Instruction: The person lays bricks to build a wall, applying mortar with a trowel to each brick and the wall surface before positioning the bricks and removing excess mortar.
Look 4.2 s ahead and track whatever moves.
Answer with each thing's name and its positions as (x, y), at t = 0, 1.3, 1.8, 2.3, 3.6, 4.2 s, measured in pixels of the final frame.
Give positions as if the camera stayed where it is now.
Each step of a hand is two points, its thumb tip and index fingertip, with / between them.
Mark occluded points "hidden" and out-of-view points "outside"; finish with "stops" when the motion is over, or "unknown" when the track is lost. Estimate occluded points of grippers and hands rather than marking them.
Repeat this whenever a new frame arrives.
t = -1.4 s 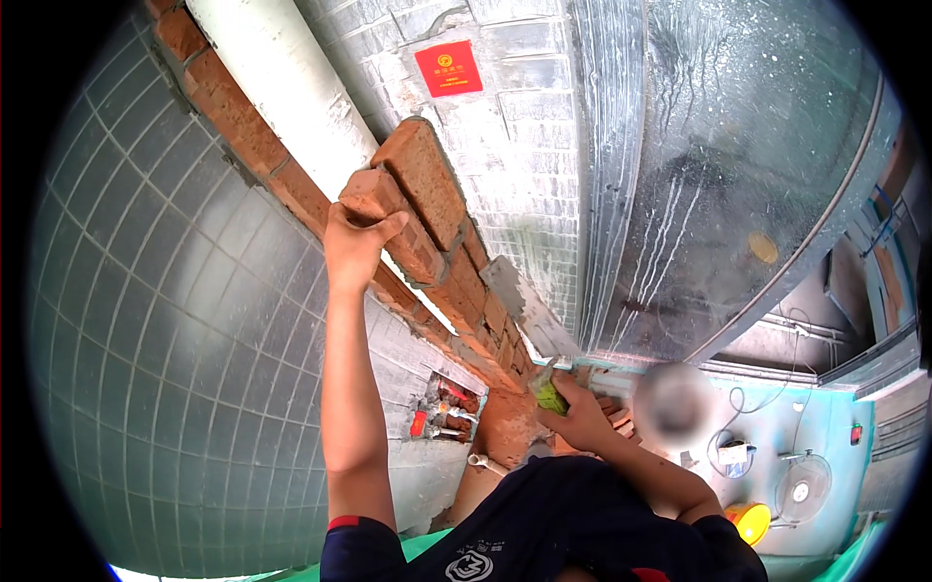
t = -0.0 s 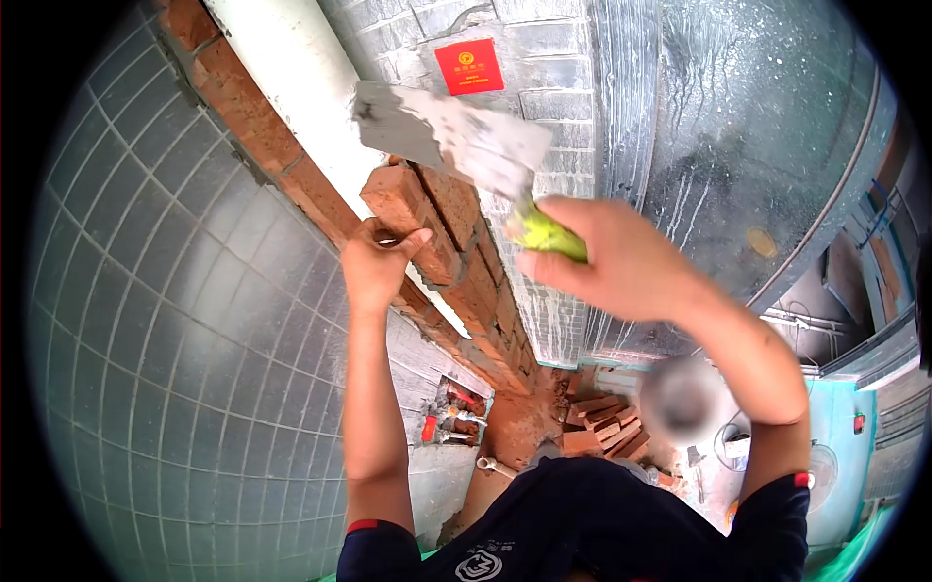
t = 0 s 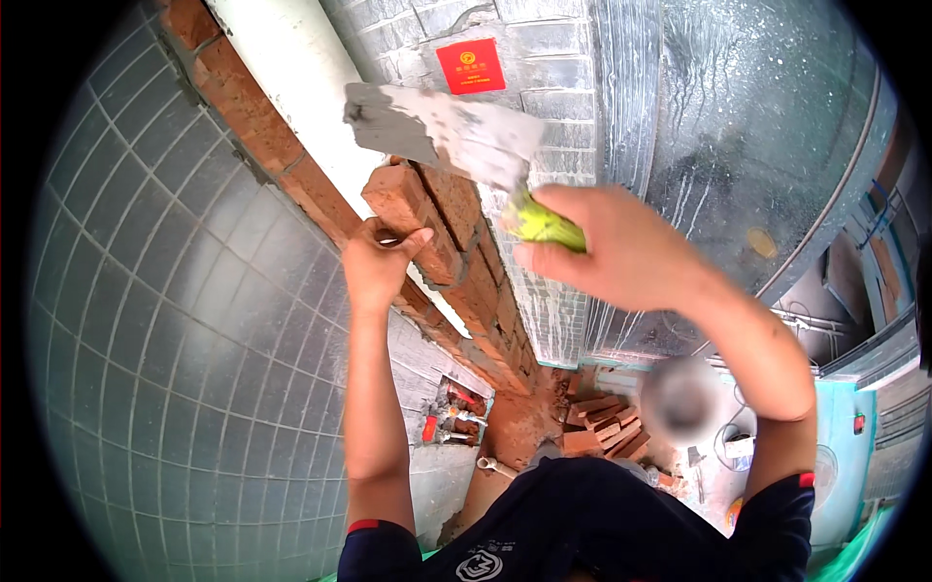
trowel with green handle: (478, 154) (527, 240) (492, 326) (486, 360) (671, 353) (693, 432)
left hand: (426, 232)/(402, 235) (428, 231)/(406, 230) (426, 232)/(404, 230) (427, 233)/(403, 229) (426, 336)/(421, 334) (495, 507)/(490, 510)
right hand: (528, 260)/(548, 239) (543, 317)/(537, 304) (498, 390)/(489, 375) (526, 418)/(515, 390) (675, 415)/(674, 406) (682, 457)/(689, 455)

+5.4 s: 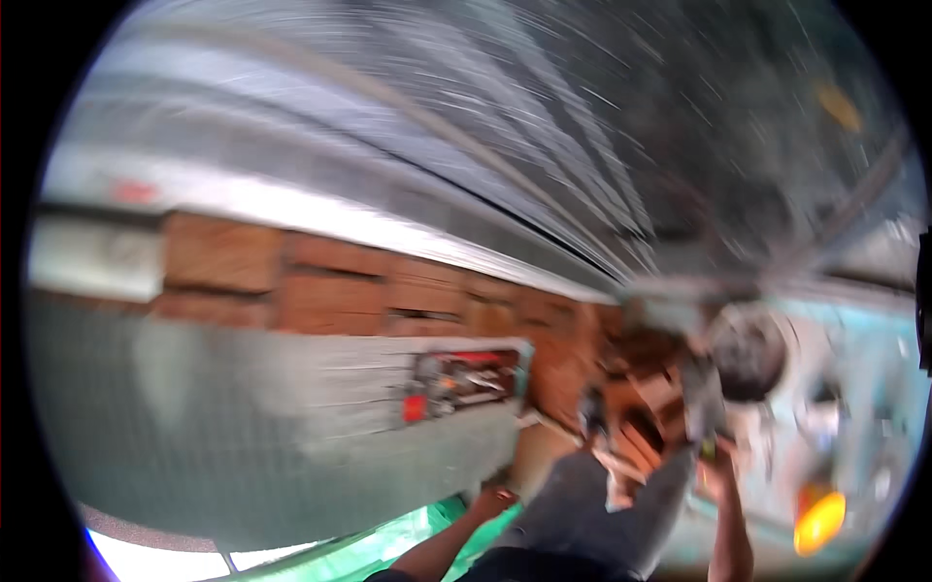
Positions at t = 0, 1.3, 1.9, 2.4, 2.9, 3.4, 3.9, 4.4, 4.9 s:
trowel with green handle: (703, 407) (234, 193) (253, 205) (223, 225) (281, 251) (170, 392) (207, 429) (549, 474) (753, 449)
left hand: (513, 502)/(510, 501) (197, 319)/(177, 310) (193, 320)/(174, 313) (193, 320)/(175, 312) (194, 319)/(174, 312) (218, 318)/(194, 306) (201, 330)/(197, 306) (333, 393)/(318, 381) (511, 462)/(503, 466)
right hand: (692, 461)/(695, 455) (273, 266)/(265, 239) (308, 271)/(284, 250) (268, 292)/(256, 272) (330, 319)/(306, 292) (189, 460)/(204, 440) (227, 509)/(247, 494) (502, 562)/(516, 542) (709, 491)/(715, 490)

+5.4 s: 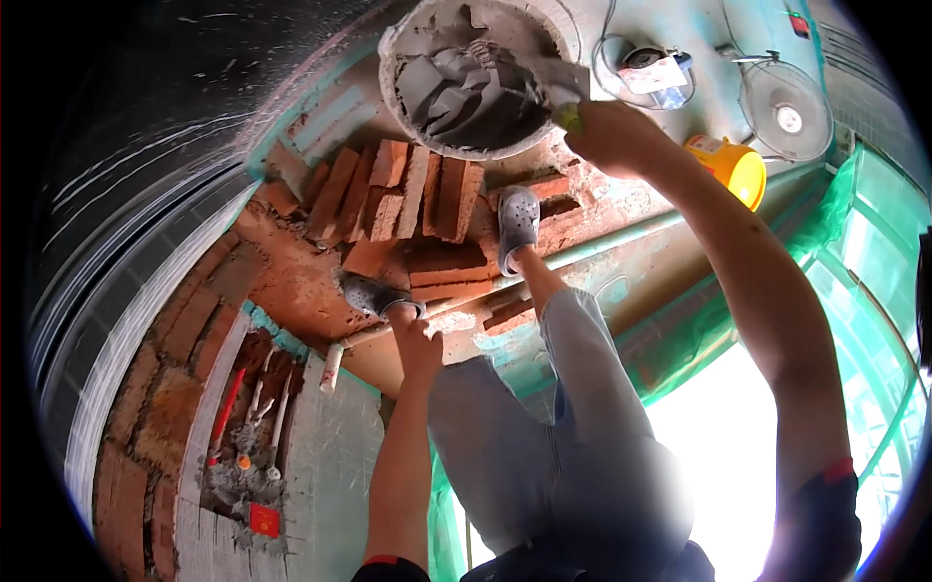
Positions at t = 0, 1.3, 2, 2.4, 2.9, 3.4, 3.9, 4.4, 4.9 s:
trowel with green handle: (550, 87) (567, 183) outside hidden hidden hidden hidden hidden hidden
red clay brick: (451, 196) (423, 331) (270, 551) hidden hidden hidden hidden hidden hidden
left hand: (431, 333)/(422, 319) (393, 330)/(432, 290) unknown
right hand: (578, 132)/(577, 134) (604, 277)/(594, 246) outside unknown

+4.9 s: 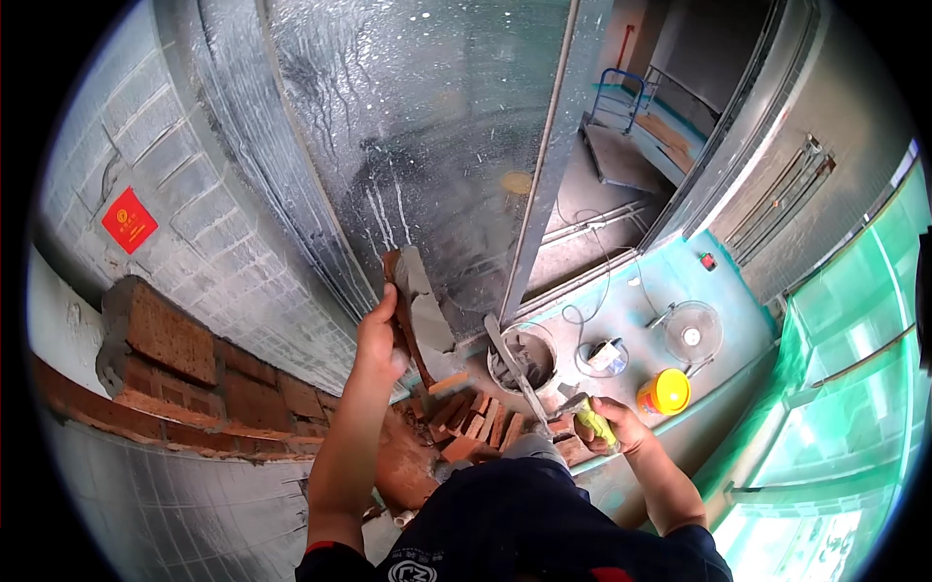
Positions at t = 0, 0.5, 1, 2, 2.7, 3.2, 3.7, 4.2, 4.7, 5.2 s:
trowel with green handle: (530, 390) (497, 367) (493, 317) (509, 331) (509, 317) (509, 355) (443, 316) (385, 344) (433, 329) (486, 330)
red clay brick: (422, 323) (443, 352) (423, 363) (419, 368) (414, 379) (410, 377) (429, 421) (307, 407) (61, 303) (66, 243)
left hand: (387, 284)/(409, 279) (413, 313)/(438, 313) (387, 325)/(421, 324) (388, 329)/(414, 330) (379, 345)/(414, 342) (372, 340)/(410, 343) (376, 374)/(417, 394) (334, 439)/(306, 417) (57, 310)/(60, 322) (63, 225)/(52, 258)
right hand: (595, 397)/(562, 415) (564, 383)/(549, 402) (498, 378)/(507, 350) (570, 382)/(580, 365) (568, 340)/(558, 364) (542, 383)/(533, 398) (489, 365)/(474, 379) (394, 365)/(378, 375) (428, 393)/(434, 383) (475, 386)/(478, 376)

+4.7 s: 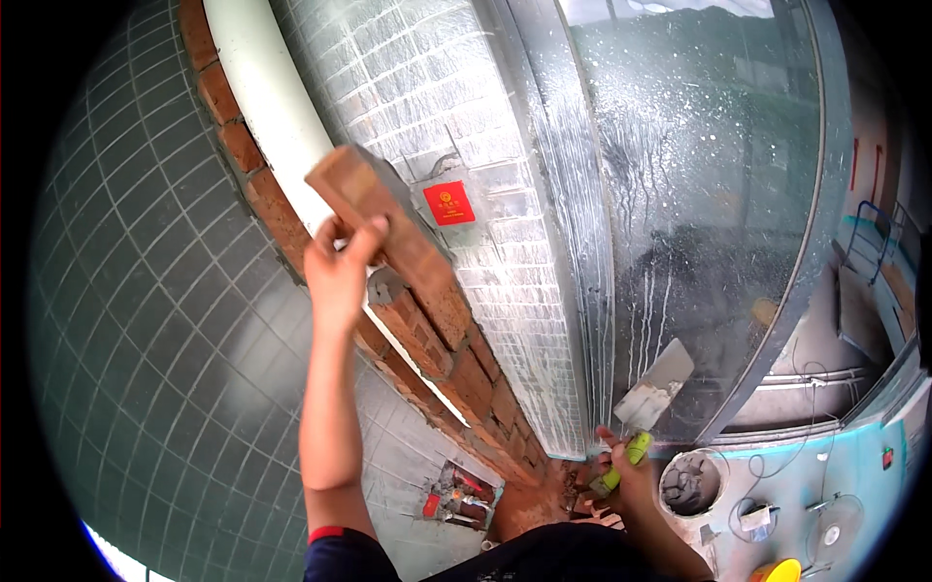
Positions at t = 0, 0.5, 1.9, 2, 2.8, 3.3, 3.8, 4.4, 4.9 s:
trowel with green handle: (648, 403) (684, 426) (681, 414) (679, 415) (620, 425) (608, 428) (583, 393) (447, 165) (448, 200)
red clay brick: (382, 221) (382, 183) (389, 196) (389, 195) (394, 195) stops
left hand: (379, 223)/(369, 230) (385, 170)/(361, 184) (387, 178)/(338, 164) (387, 178)/(339, 163) (387, 185)/(346, 161) (386, 202)/(360, 144) stops
right hand: (614, 449)/(623, 445) (649, 466)/(656, 460) (656, 454)/(659, 447) (653, 454)/(656, 446) (594, 466)/(592, 457) (576, 473)/(577, 462) (556, 457)/(567, 447) (465, 244)/(485, 228) (470, 272)/(490, 258)

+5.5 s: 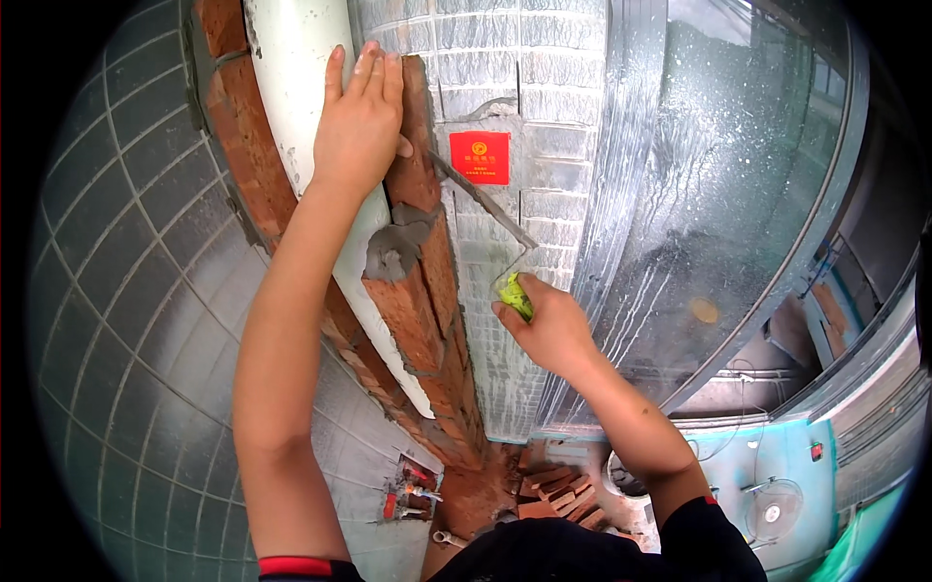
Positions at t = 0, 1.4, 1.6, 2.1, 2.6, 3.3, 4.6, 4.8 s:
trowel with green handle: (498, 226) (719, 456) (718, 466) (653, 495) (639, 495) (636, 499) (631, 476) (629, 474)
red clay brick: (536, 511) (536, 511) (536, 511) (536, 511) (536, 511) (540, 517) (581, 504) (589, 503)
right hand: (502, 306)/(520, 285) (705, 500)/(694, 494) (681, 494)/(686, 495) (639, 512)/(644, 512) (642, 502)/(636, 507) (649, 501)/(640, 506) (633, 494)/(635, 491) (637, 491)/(633, 486)

